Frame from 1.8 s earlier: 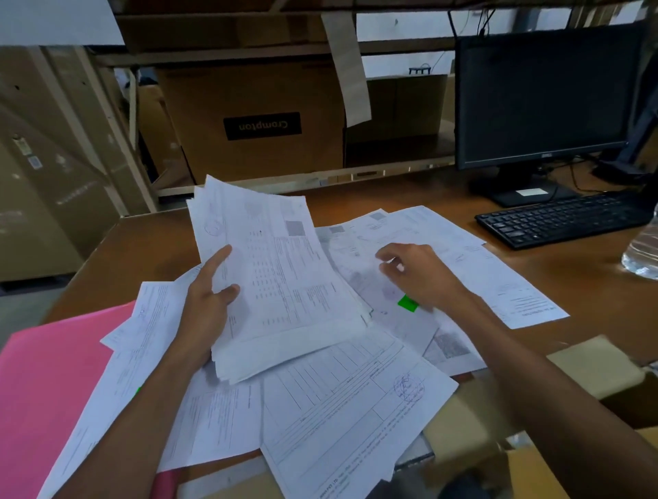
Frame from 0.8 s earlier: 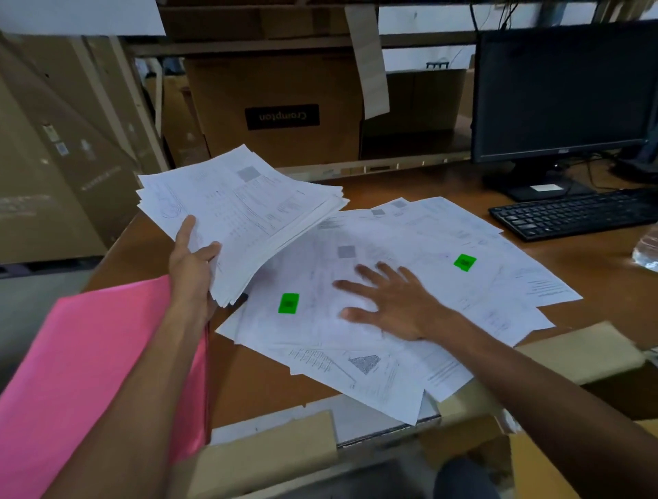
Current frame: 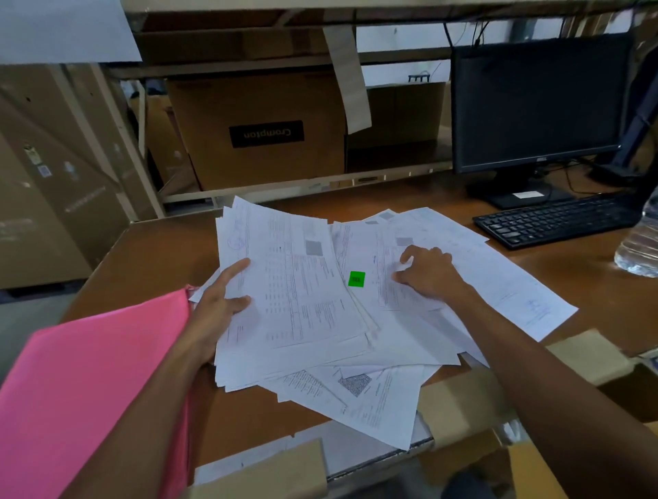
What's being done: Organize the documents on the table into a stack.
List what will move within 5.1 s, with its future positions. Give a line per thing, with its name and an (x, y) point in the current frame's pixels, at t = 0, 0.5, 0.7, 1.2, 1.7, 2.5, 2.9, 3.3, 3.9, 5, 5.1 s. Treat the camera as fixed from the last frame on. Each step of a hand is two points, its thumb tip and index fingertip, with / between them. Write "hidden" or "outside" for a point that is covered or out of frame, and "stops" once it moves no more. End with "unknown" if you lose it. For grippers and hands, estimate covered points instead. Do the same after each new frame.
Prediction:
stack of white documents: (288, 293) (289, 295) (295, 297) (297, 306) (298, 299) (288, 300) (291, 296) stops
invoice with green sticker and QR code: (386, 270) (409, 200) (385, 232) (299, 297) (303, 293) (292, 290) (291, 288) (290, 287) (285, 288) hidden hidden
signed form with printed table: (483, 293) (483, 293) (483, 293) (483, 293) (483, 293) (413, 292) (421, 293) (424, 281) (371, 241) (302, 278) (307, 276)
left hand: (248, 296)/(251, 260) (251, 287)/(253, 259) (254, 282)/(254, 256) (274, 293)/(250, 248) (266, 292)/(261, 261) (259, 294)/(259, 272) (260, 294)/(260, 272) (260, 293)/(259, 269) (255, 292)/(254, 255) (252, 298)/(260, 262) (253, 298)/(260, 263)
right hand: (392, 270)/(402, 261) (433, 218)/(441, 197) (397, 249)/(395, 234) (335, 289)/(331, 265) (335, 282)/(334, 266) (412, 259)/(428, 247) (428, 274)/(435, 266) (444, 266)/(443, 255) (411, 242)/(407, 226) (409, 263)/(424, 243) (406, 266)/(420, 241)

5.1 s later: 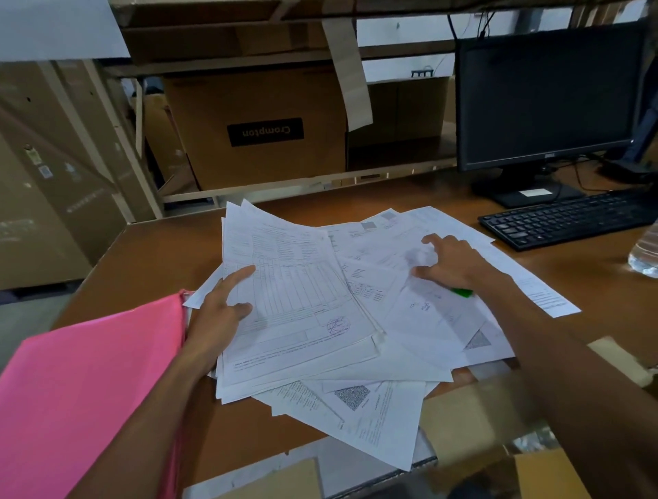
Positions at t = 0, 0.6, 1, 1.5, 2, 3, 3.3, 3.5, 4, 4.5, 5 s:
signed letter with green sticker: (416, 286) (423, 265) (442, 243) (445, 203) (459, 170) (296, 284) (291, 291) (283, 290) (286, 292) (287, 294) hidden
white invoice with QR code: (362, 237) (343, 215) (352, 228) (352, 212) (370, 259) (370, 259) (370, 259) (358, 259) (362, 228) (363, 188) (277, 283)
left hand: (248, 303)/(255, 267) (248, 304)/(256, 268) (249, 304)/(258, 269) (249, 304)/(260, 271) (249, 304)/(258, 270) (249, 273)/(245, 255) (256, 293)/(251, 261) (249, 298)/(244, 262) (250, 298)/(247, 263) (244, 277)/(244, 258) (256, 284)/(225, 251)
right hand: (408, 268)/(423, 242) (447, 240)/(434, 212) (496, 226)/(476, 210) (509, 202)/(498, 191) (506, 185)/(501, 171) (343, 273)/(330, 256) (321, 280)/(312, 259) (364, 255)/(369, 240) (407, 239)/(405, 225) (378, 238)/(374, 222) (333, 286)/(323, 265)

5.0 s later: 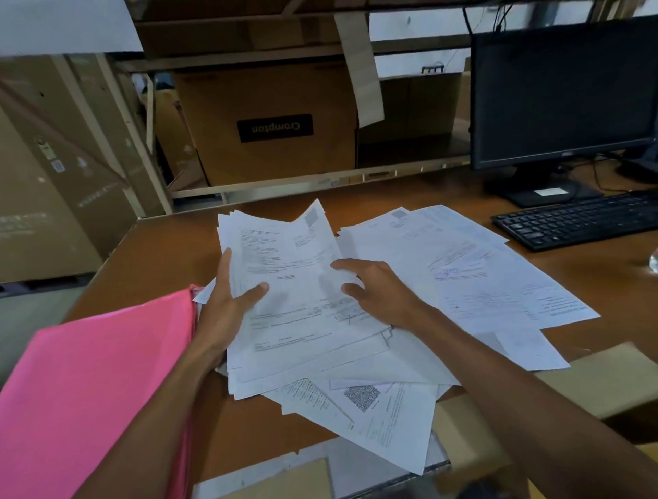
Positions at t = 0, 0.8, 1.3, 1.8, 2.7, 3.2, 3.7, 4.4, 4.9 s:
stack of white documents: (300, 307) (244, 269) (234, 269) (293, 298) (295, 306) (297, 310) (297, 303) (295, 302) (295, 310)
white invoice with QR code: (298, 283) (248, 262) (215, 270) (281, 301) (281, 304) hidden hidden hidden hidden
white sheet with printed columns: (386, 257) (360, 293) (420, 269) (420, 266) (379, 237) (295, 295) (293, 295) (293, 294) (274, 333)
greyish sheet with table and handwriting: (406, 355) (408, 346) (442, 322) (443, 325) (443, 325) (443, 325) (437, 310) (421, 214) (313, 274)
left hand: (266, 281)/(235, 247) (219, 284)/(201, 255) (213, 284)/(190, 255) (263, 296)/(259, 258) (258, 287)/(257, 256) (257, 295)/(248, 252) (256, 295)/(254, 256) (254, 293)/(255, 258) (240, 261)/(245, 250)
right hand: (343, 285)/(333, 263) (371, 285)/(373, 262) (450, 264)/(458, 253) (449, 268)/(454, 262) (395, 260)/(400, 235) (328, 284)/(333, 256) (416, 278)/(412, 257) (464, 216)/(460, 203) (355, 272)/(351, 250)

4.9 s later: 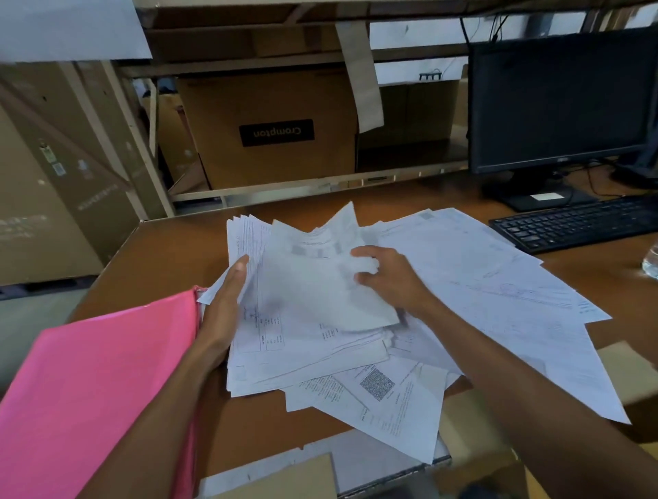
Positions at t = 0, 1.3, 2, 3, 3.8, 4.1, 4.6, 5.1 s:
greyish sheet with table and handwriting: (319, 273) (312, 295) (308, 296) (309, 296) (314, 296) (312, 297) (302, 297) hidden
white form with QR code: (514, 340) (468, 277) (442, 260) (488, 303) (466, 284) (459, 284) (424, 211) (314, 294)
left hand: (245, 262)/(248, 252) (258, 296)/(261, 261) (258, 295)/(261, 260) (259, 295)/(262, 262) (259, 296)/(264, 262) (263, 291)/(262, 260) (271, 297)/(259, 262) (256, 267)/(248, 253)
right hand: (357, 274)/(352, 252) (495, 232)/(484, 228) (452, 261)/(459, 229) (389, 301)/(404, 272) (439, 311)/(415, 277) (453, 273)/(470, 257) (475, 189)/(469, 173) (350, 276)/(344, 264)

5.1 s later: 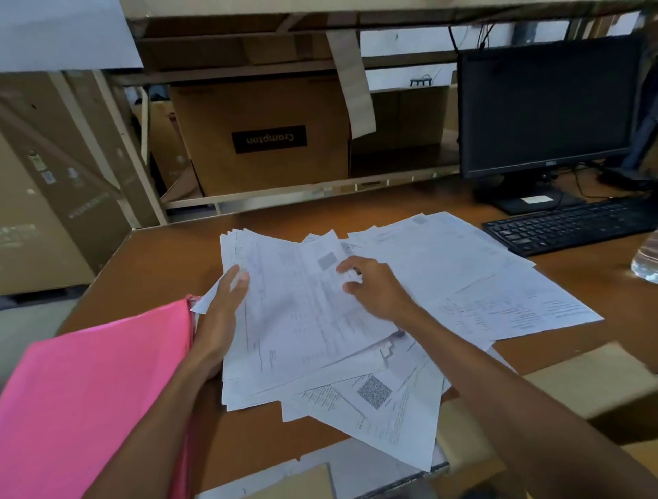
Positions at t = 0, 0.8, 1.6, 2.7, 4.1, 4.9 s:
stack of white documents: (300, 319) (288, 303) (285, 304) (287, 305) stops
white form with QR code: (308, 303) (292, 290) (289, 292) (285, 291) (293, 292) (292, 292)
white invoice with QR code: (422, 262) (395, 277) (411, 237) (383, 271) (409, 271) (384, 269)
left hand: (250, 275)/(242, 261) (238, 300)/(240, 265) (241, 303)/(244, 268) (238, 303)/(244, 270) (244, 302)/(252, 271) (244, 304)/(250, 272)
right hand: (345, 282)/(339, 270) (422, 257)/(446, 245) (446, 251)/(430, 221) (389, 292)/(381, 278) (418, 296)/(387, 286) (410, 285)/(415, 257)

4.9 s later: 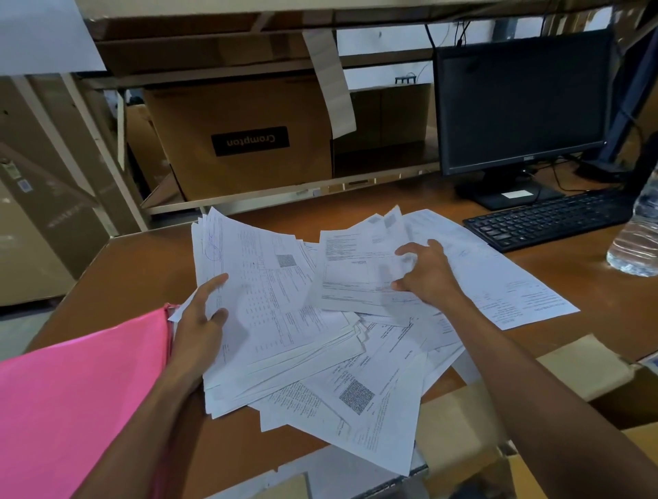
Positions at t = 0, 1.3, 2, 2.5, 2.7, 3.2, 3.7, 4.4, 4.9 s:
stack of white documents: (271, 311) (288, 309) (254, 303) (261, 308) (258, 318) (265, 306) (227, 301) (237, 299) (238, 300)
white invoice with QR code: (365, 270) (290, 292) (257, 291) (263, 295) (252, 308) hidden hidden hidden hidden
white sheet with printed columns: hidden (380, 268) (354, 284) (365, 207) (307, 242) (263, 291) (228, 288) (237, 288) (239, 289)
white invoice with large QR code: (372, 358) (372, 358) (372, 358) (372, 358) (372, 358) (372, 358) (353, 342) (397, 308) (406, 299)
left hand: (223, 311)/(229, 278) (241, 312)/(239, 269) (208, 313)/(208, 272) (218, 312)/(217, 272) (219, 300)/(218, 272) (217, 310)/(218, 270) (184, 313)/(183, 272) (194, 310)/(193, 270) (193, 310)/(194, 270)
right hand: (392, 285)/(397, 256) (331, 277)/(330, 255) (351, 277)/(361, 251) (405, 226)/(402, 211) (350, 261)/(349, 245) (316, 278)/(316, 258) (348, 301)/(346, 282) (388, 264)/(401, 242) (414, 282)/(389, 275)

